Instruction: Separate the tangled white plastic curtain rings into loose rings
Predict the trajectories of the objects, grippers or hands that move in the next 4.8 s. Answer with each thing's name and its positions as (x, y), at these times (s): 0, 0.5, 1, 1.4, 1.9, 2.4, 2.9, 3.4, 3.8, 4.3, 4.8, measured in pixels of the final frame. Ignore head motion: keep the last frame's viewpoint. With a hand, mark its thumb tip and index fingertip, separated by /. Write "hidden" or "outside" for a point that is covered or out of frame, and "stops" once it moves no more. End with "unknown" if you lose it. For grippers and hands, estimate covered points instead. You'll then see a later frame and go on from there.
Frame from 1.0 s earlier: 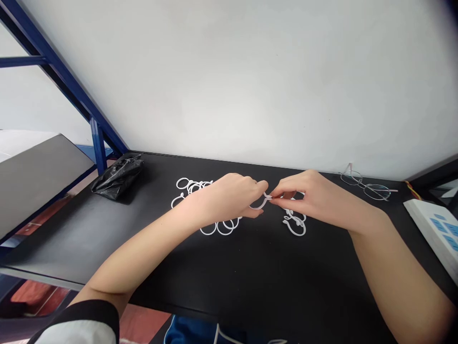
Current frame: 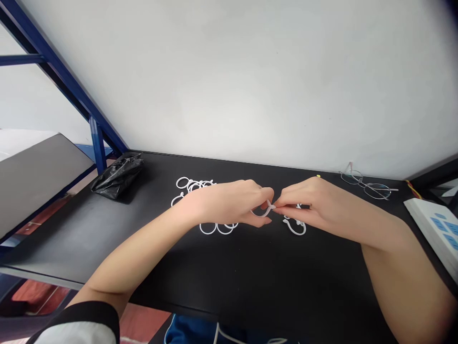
white plastic curtain ring: (262, 207) (261, 208) (259, 206) (259, 205) (259, 205) (259, 203) (251, 196) (219, 194) hidden hidden hidden
white plastic curtain ring: hidden hidden hidden hidden hidden hidden hidden hidden (287, 204) (289, 204) (276, 201)
left hand: (272, 222)/(260, 214) (270, 220)/(260, 213) (266, 215)/(259, 211) (267, 215)/(261, 210) (269, 215)/(260, 211) (270, 221)/(259, 204) (249, 205)/(252, 193) (220, 201)/(223, 193) (214, 203)/(222, 196) (252, 185)/(249, 181) (258, 193)/(263, 189)
right hand: (277, 212)/(286, 222) (276, 211)/(286, 222) (274, 210)/(284, 221) (274, 210)/(287, 222) (274, 209)/(286, 220) (275, 212)/(284, 220) (277, 207)/(286, 217) (281, 210)/(284, 213) (295, 201)/(292, 201) (295, 200)/(288, 199) (281, 196)/(279, 197)

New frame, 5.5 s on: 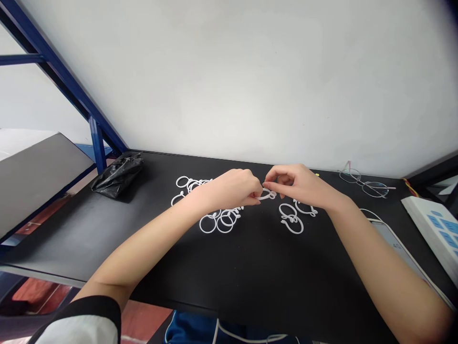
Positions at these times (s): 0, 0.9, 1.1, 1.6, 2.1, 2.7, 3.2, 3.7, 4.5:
white plastic curtain ring: (265, 193) (254, 191) (253, 192) stops
left hand: (257, 199)/(245, 204) (262, 205)/(252, 188) (261, 206)/(252, 189) (260, 208)/(248, 193) stops
right hand: (266, 187)/(268, 189) (267, 193)/(269, 197) (267, 197)/(267, 197) (266, 199)/(270, 204) (269, 198)/(273, 205) stops

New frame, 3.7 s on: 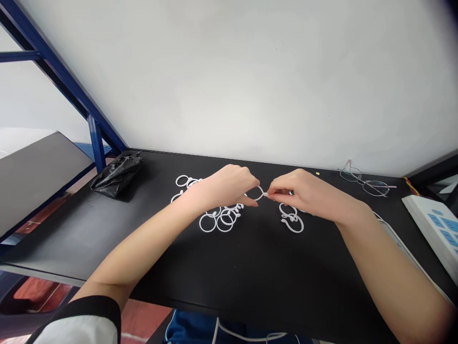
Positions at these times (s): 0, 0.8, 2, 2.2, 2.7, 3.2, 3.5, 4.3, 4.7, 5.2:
white plastic curtain ring: (288, 210) (288, 210) (288, 210) (288, 210) (285, 209) (273, 203) (272, 190) stops
left hand: (258, 205)/(249, 192) (257, 207)/(247, 193) (227, 204)/(237, 198) (228, 203)/(238, 198) (231, 196)/(240, 196) (256, 200)/(254, 191) (268, 196)/(256, 185) (269, 191)/(290, 180) (273, 195)/(285, 182) (274, 196)/(280, 189)
right hand: (269, 196)/(275, 204) (269, 198)/(275, 206) (290, 206)/(285, 202) (291, 206)/(284, 202) (292, 205)/(284, 204) (272, 196)/(270, 196) (265, 185)/(268, 182) (272, 177)/(276, 174) (271, 183)/(274, 180) (269, 185)/(273, 182)

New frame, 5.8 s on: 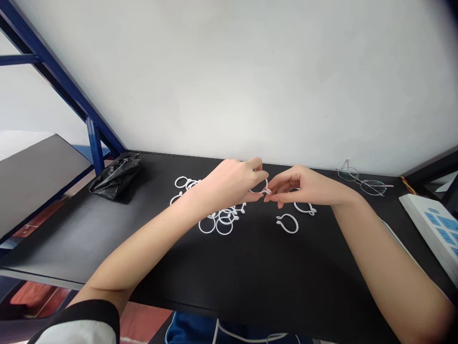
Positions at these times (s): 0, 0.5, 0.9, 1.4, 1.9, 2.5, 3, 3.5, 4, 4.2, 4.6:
left hand: (261, 192)/(258, 182) (264, 201)/(257, 184) (256, 203)/(252, 193) (253, 200)/(249, 194) (253, 198)/(250, 195) stops
right hand: (272, 200)/(266, 198) (267, 195)/(272, 208) (266, 195)/(271, 206) (265, 194)/(272, 204) (267, 193)/(274, 205) (267, 194)/(277, 206) (268, 196)/(273, 206) (267, 195)/(276, 207) stops

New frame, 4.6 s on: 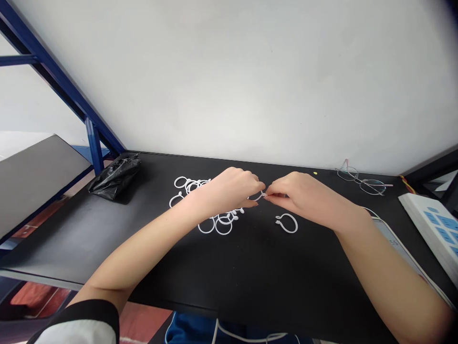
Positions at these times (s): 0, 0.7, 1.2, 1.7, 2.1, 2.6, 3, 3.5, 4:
white plastic curtain ring: (255, 192) (239, 195) hidden hidden hidden hidden hidden hidden hidden
white plastic curtain ring: (288, 223) (288, 223) (285, 226) (270, 206) (260, 216) (253, 219) (247, 222) (246, 231) (254, 217)
left hand: (254, 202)/(252, 195) (236, 197)/(237, 193) (218, 196)/(224, 196) (244, 211)/(253, 183) (267, 216)/(265, 197) (260, 209)/(255, 209) (253, 210)/(253, 212) (253, 221)/(251, 223) (259, 213)/(260, 211)
right hand: (267, 195)/(277, 208) (278, 212)/(279, 208) (290, 219)/(284, 218) (270, 195)/(267, 194) (257, 204)/(260, 200) (258, 209)/(258, 209) (261, 212)/(253, 208) (251, 221)/(250, 221) (262, 213)/(264, 218)

